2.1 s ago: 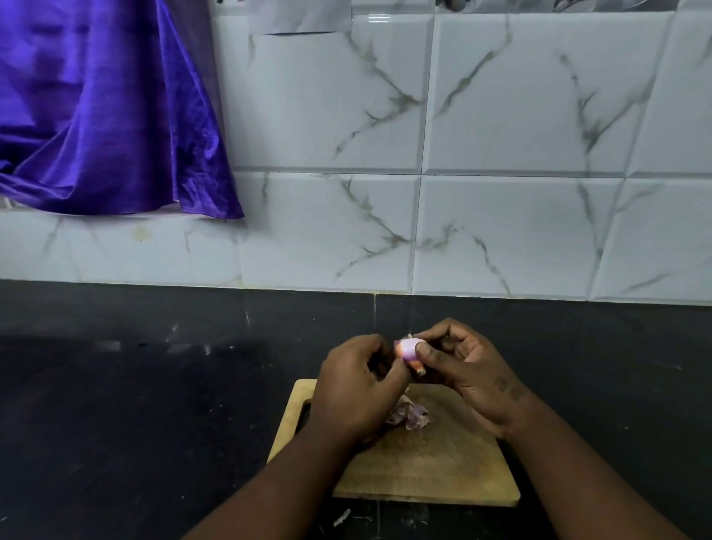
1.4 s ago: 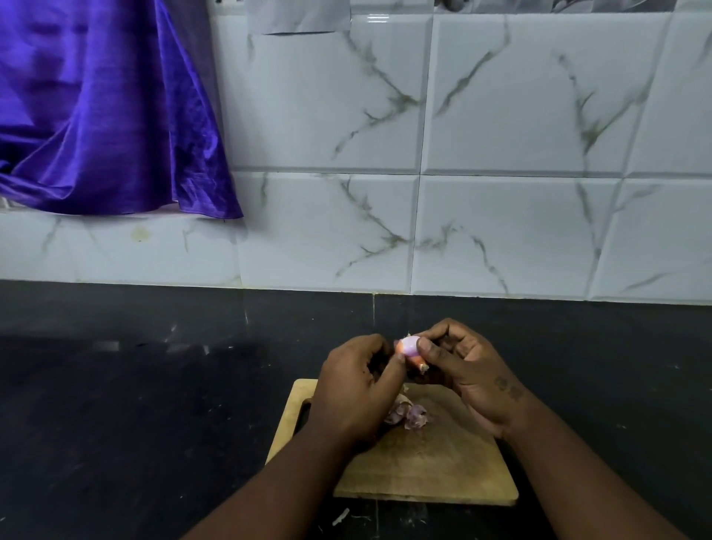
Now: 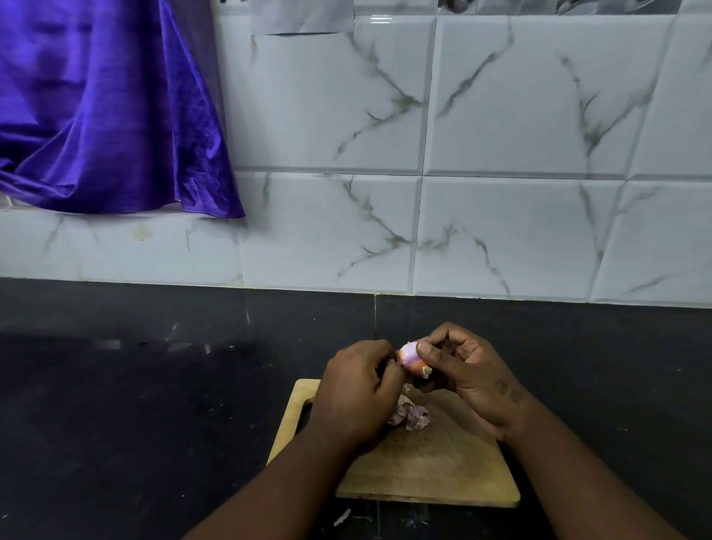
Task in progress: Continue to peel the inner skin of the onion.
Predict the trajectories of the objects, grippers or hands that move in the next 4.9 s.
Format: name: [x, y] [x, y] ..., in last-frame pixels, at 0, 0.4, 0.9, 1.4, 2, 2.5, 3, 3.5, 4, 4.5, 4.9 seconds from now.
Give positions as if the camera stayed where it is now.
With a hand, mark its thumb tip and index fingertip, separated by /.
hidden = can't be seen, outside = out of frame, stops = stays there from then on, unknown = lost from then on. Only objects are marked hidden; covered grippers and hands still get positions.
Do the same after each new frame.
left hand: [396, 358]/[400, 380] [396, 354]/[394, 365] [398, 354]/[397, 370] [400, 353]/[398, 372] [409, 356]/[400, 374] [398, 352]/[396, 362] [398, 352]/[398, 363] [402, 349]/[396, 369] [399, 346]/[397, 370] [402, 349]/[399, 375] [394, 347]/[389, 365]

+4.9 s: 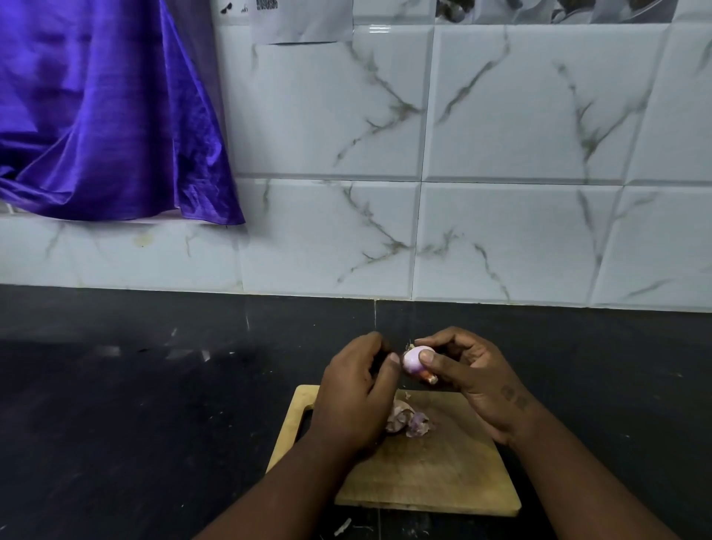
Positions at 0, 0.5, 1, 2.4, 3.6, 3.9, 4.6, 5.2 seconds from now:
small red onion: [417, 361] [418, 359] [417, 363] [416, 371] [431, 355] [420, 360] [416, 359] [412, 360]
left hand: [394, 353]/[390, 372] [385, 353]/[386, 366] [398, 360]/[395, 370] [392, 351]/[406, 351] [408, 374]/[400, 383] [417, 364]/[407, 371] [396, 360]/[401, 358] [393, 357]/[397, 358]
right hand: [425, 360]/[419, 349] [422, 355]/[420, 343] [422, 362]/[419, 349] [417, 372]/[417, 352] [439, 334]/[441, 353] [428, 344]/[423, 355] [418, 356]/[412, 347] [413, 358]/[411, 346]

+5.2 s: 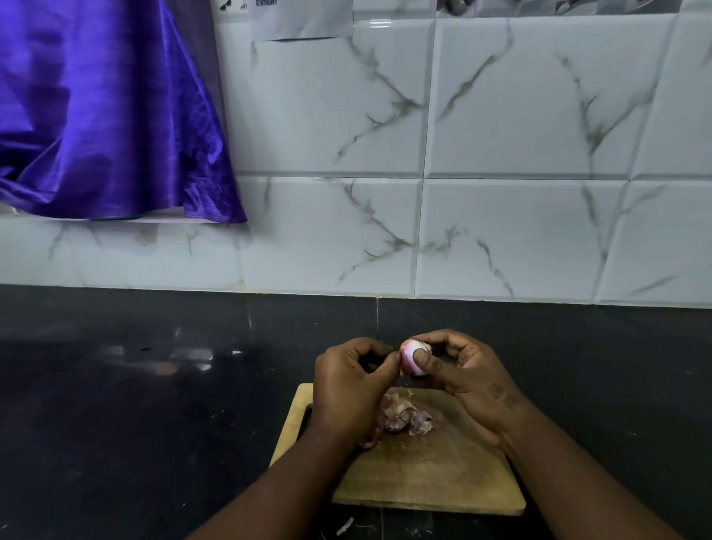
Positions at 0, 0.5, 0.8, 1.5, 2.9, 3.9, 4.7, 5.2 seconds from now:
left hand: [395, 355]/[399, 356] [395, 355]/[398, 358] [386, 349]/[392, 356] [400, 354]/[405, 347] [410, 357]/[410, 341] [404, 360]/[410, 354] [399, 353]/[401, 350] [405, 348]/[412, 350]
right hand: [416, 356]/[413, 344] [417, 359]/[413, 340] [423, 359]/[415, 329] [428, 356]/[420, 347] [427, 358]/[418, 345] [432, 356]/[419, 353] [428, 355]/[423, 345] [430, 359]/[419, 346]

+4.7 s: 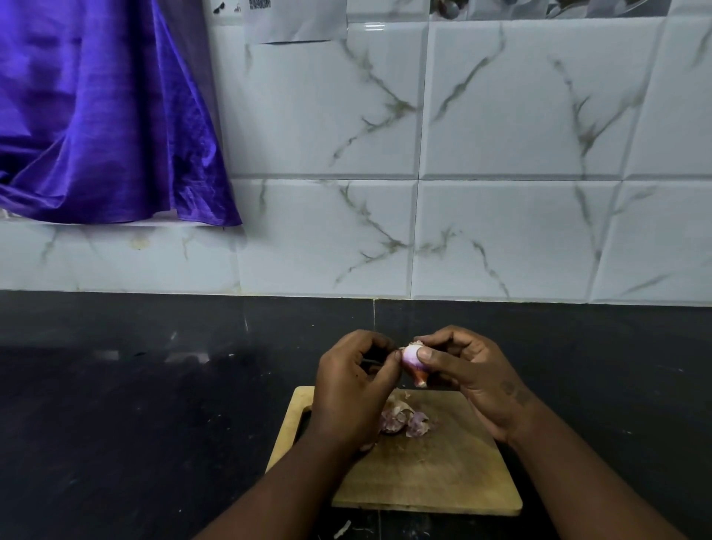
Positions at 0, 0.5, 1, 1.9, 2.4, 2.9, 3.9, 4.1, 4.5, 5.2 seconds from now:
left hand: [395, 355]/[397, 352] [401, 350]/[407, 352] [400, 354]/[405, 363] [403, 358]/[406, 363] [394, 355]/[406, 357] [395, 359]/[404, 355] [403, 352]/[408, 345] [400, 354]/[403, 352] [387, 350]/[393, 353] [403, 353]/[409, 351]

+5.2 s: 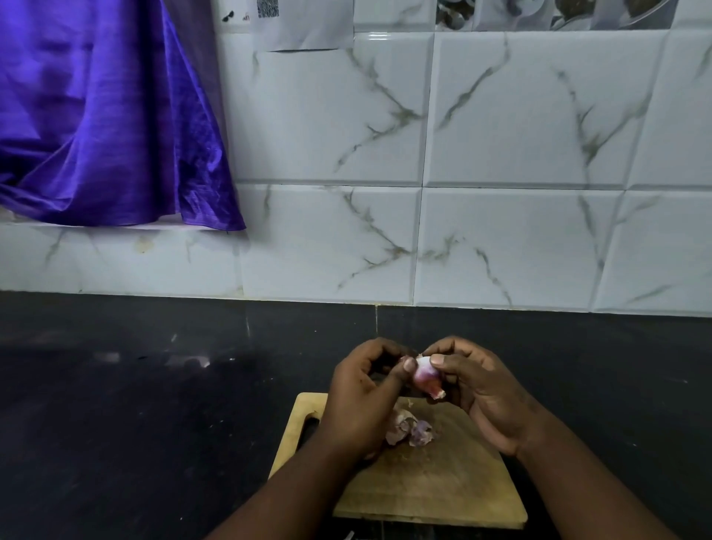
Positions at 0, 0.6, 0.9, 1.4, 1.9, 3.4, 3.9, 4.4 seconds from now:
small red onion: [426, 375] [429, 364] [419, 368] [420, 365] [423, 363] [428, 371] [429, 365] [427, 359]
left hand: [407, 361]/[413, 359] [404, 363]/[412, 368] [408, 366]/[409, 359] [407, 363]/[410, 358] [406, 357]/[410, 353] [402, 358]/[411, 349] [369, 341]/[373, 373] [420, 374]/[415, 362]
right hand: [433, 363]/[422, 359] [445, 356]/[427, 344] [427, 360]/[419, 351] [429, 357]/[417, 350] [433, 355]/[418, 347] [426, 355]/[414, 364] [436, 353]/[421, 354] [437, 352]/[426, 344]

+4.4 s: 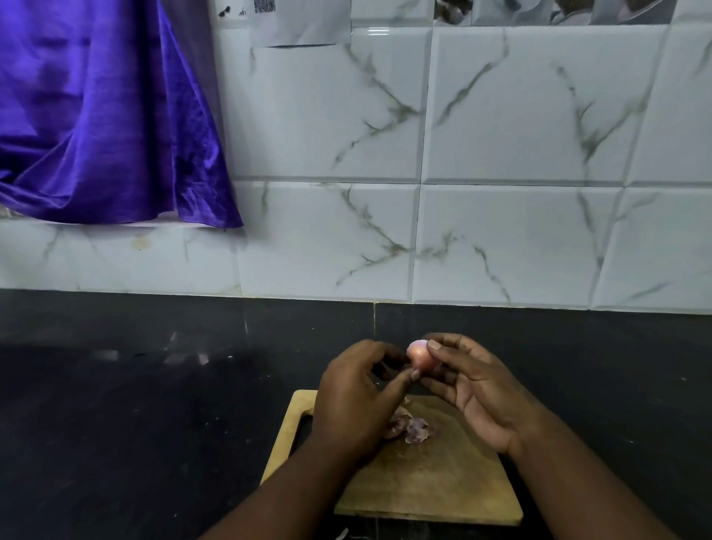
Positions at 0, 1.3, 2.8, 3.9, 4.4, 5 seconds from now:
small red onion: [423, 356] [428, 361] [435, 363] [420, 355] [430, 364] [420, 365]
left hand: [415, 371]/[411, 359] [409, 371]/[412, 361] [410, 375]/[423, 365] [406, 364]/[404, 373] [421, 365]/[409, 372] [400, 367]/[406, 361]
right hand: [433, 349]/[422, 341] [423, 358]/[423, 353] [432, 338]/[417, 351] [428, 346]/[416, 345] [432, 345]/[413, 353] [422, 356]/[408, 361]

